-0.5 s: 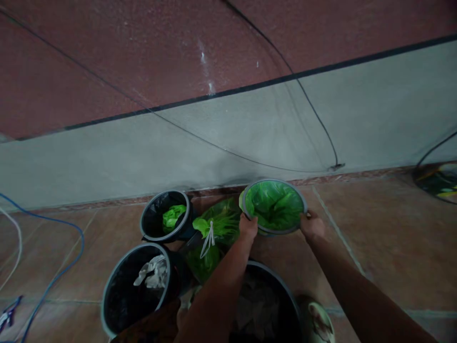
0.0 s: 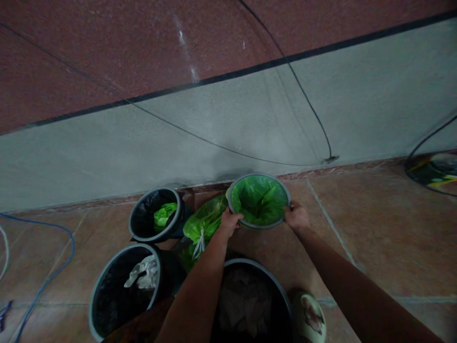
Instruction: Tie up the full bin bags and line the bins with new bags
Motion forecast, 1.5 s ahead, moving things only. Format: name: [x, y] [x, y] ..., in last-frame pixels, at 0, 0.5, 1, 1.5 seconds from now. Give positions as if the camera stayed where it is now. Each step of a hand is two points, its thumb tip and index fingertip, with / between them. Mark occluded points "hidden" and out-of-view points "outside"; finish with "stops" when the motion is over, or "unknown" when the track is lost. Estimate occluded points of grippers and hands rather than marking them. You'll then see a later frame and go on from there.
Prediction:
grey bin rim ring: [246, 307] [246, 307] [249, 301] [253, 297]
blue bin with black liner: [248, 307] [248, 307] [249, 302] [255, 298]
black drawstring bin bag: [247, 305] [247, 305] [248, 298] [253, 294]
left hand: [243, 217]/[236, 206] [226, 234]/[223, 229] [199, 315]/[197, 301] [204, 328]/[205, 312]
right hand: [287, 208]/[286, 204] [285, 231]/[284, 225] [271, 317]/[267, 300] outside/[289, 335]

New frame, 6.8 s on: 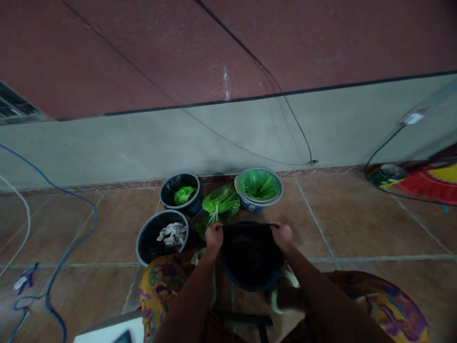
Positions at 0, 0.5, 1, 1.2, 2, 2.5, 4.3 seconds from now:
black drawstring bin bag: [250, 250] [251, 253] [252, 263] [255, 268] [256, 252] [257, 248] [254, 253]
left hand: [221, 231]/[223, 228] [215, 237]/[217, 236] [238, 237]/[240, 231] [253, 245]/[255, 238] [244, 216]/[250, 206] [247, 220]/[247, 228] [245, 227]/[250, 228]
right hand: [271, 227]/[268, 224] [285, 254]/[284, 256] [277, 246]/[276, 252] [261, 237]/[260, 248] [245, 219]/[246, 226] [254, 209]/[256, 219] [247, 229]/[242, 227]

